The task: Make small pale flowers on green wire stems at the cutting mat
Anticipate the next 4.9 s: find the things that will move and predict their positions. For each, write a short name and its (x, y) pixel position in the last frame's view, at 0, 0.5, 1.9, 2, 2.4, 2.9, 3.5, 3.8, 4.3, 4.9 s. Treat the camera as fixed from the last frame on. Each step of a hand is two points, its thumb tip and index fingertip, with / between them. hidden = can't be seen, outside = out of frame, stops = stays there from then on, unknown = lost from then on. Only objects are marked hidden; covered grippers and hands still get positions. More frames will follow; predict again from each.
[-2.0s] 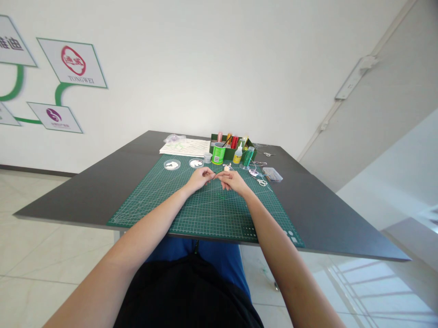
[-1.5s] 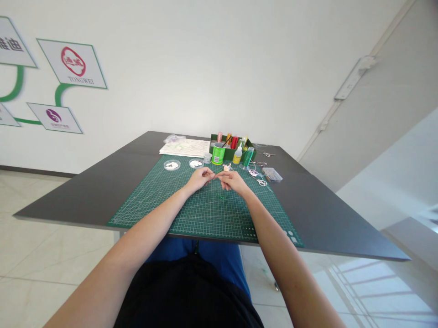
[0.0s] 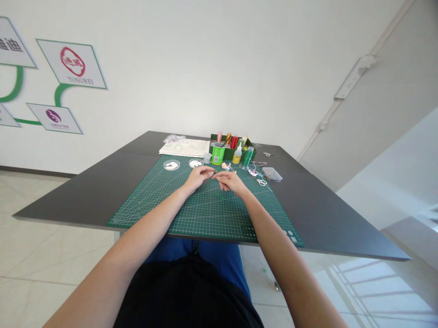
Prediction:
pale flower bud on green wire stem: (215, 173) (215, 173) (217, 173) (217, 173) (213, 182) (214, 184) (211, 181) (202, 179) (194, 176) (186, 173)
left hand: (214, 174)/(215, 172) (215, 174)/(214, 171) (218, 174)/(216, 175) (219, 175)/(217, 176) (220, 177)/(217, 180) (220, 180)/(217, 182) (217, 175)/(213, 177) (207, 174)/(204, 177) (191, 174)/(190, 176) (185, 176)/(182, 173)
right hand: (215, 178)/(212, 180) (216, 178)/(213, 180) (220, 171)/(219, 172) (221, 171)/(220, 172) (221, 172)/(220, 174) (220, 173)/(217, 174) (226, 167)/(222, 168) stops

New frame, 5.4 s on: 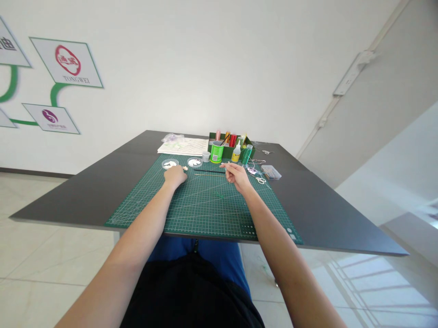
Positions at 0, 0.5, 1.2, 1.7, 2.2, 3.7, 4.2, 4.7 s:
left hand: (183, 175)/(180, 172) (183, 175)/(181, 172) (185, 170)/(180, 168) (195, 170)/(195, 169) (205, 180)/(208, 173) (208, 182)/(211, 178) stops
right hand: (225, 165)/(220, 168) (225, 165)/(221, 169) (224, 166)/(220, 169) (223, 168)/(220, 170) (227, 168)/(224, 170) (254, 177)/(259, 174) (251, 178)/(253, 174) (251, 173)/(250, 170)

